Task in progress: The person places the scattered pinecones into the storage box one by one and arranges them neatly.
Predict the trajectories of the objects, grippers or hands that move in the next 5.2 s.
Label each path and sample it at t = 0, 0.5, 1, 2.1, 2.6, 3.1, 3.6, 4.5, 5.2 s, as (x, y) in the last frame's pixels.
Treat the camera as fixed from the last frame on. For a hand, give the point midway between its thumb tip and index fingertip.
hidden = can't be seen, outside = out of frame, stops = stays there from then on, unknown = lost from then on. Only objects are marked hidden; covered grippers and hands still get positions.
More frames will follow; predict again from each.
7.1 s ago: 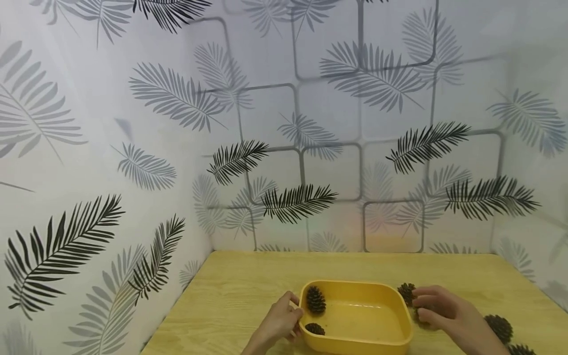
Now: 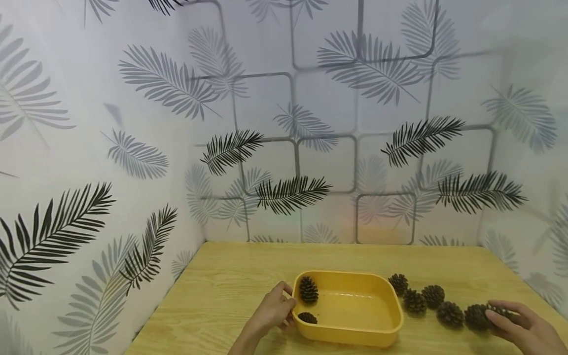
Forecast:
dark brown pinecone: (500, 318) (487, 310) (480, 306) (459, 299) (443, 292) (427, 286) (421, 282) (402, 276) (374, 277)
right hand: (471, 293) (459, 287) (454, 285) (436, 278) (421, 271) (410, 268) (404, 264) (388, 258) (363, 261)

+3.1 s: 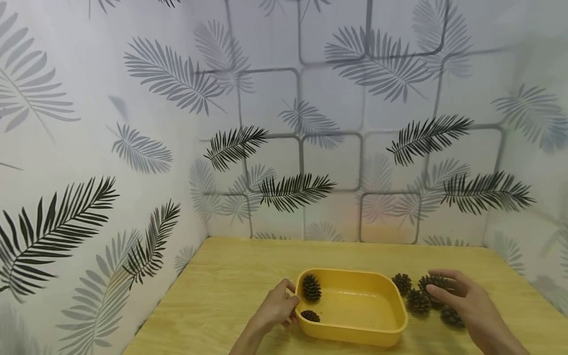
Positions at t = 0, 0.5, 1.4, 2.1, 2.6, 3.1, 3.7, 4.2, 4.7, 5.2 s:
dark brown pinecone: (432, 287) (427, 282) (407, 276) (379, 277) (366, 276) (359, 275) (348, 279) (344, 281) (337, 281) (337, 281)
right hand: (415, 268) (409, 264) (393, 258) (367, 260) (355, 261) (348, 261) (339, 264) (335, 268) (329, 269) (329, 270)

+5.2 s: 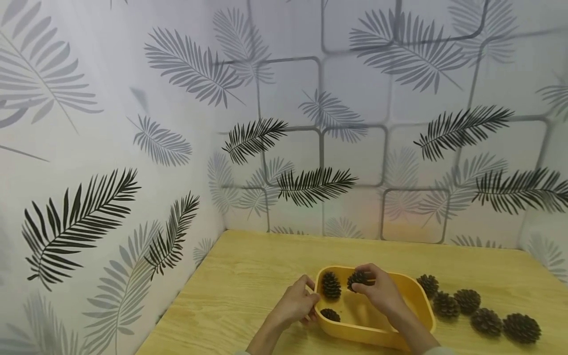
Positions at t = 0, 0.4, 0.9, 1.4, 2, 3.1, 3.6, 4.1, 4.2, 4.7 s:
right hand: (349, 269) (347, 269) (348, 272) (348, 275) (350, 276) (360, 275) (367, 272) (377, 267) (378, 267) (385, 265)

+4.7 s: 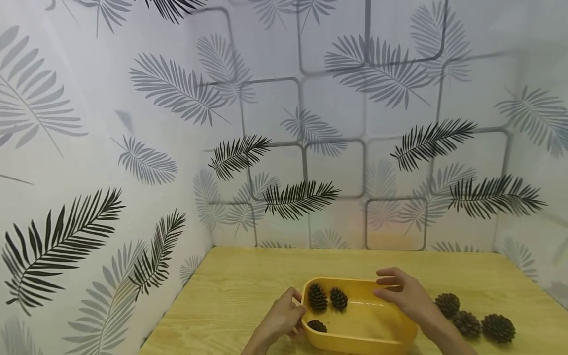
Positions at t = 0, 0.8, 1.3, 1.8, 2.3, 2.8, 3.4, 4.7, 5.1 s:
right hand: (368, 272) (389, 263) (401, 262) (409, 266) (413, 272) (413, 279) (412, 285) (411, 293) (408, 295)

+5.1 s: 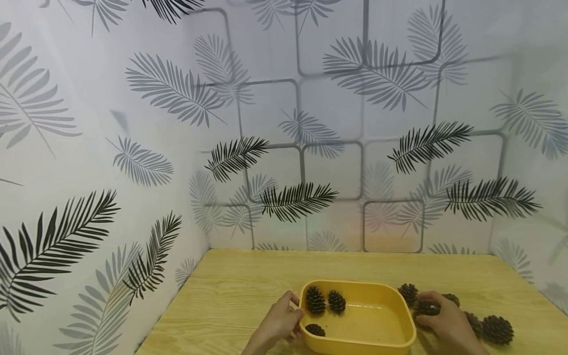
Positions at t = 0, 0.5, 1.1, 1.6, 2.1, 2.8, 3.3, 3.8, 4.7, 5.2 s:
dark brown pinecone: (426, 312) (425, 312) (426, 311) (426, 309) (429, 307) (427, 300) (421, 295) (415, 292) (402, 288) (394, 287)
right hand: (405, 298) (406, 299) (406, 297) (408, 293) (411, 290) (409, 283) (405, 279) (402, 275) (391, 272) (384, 271)

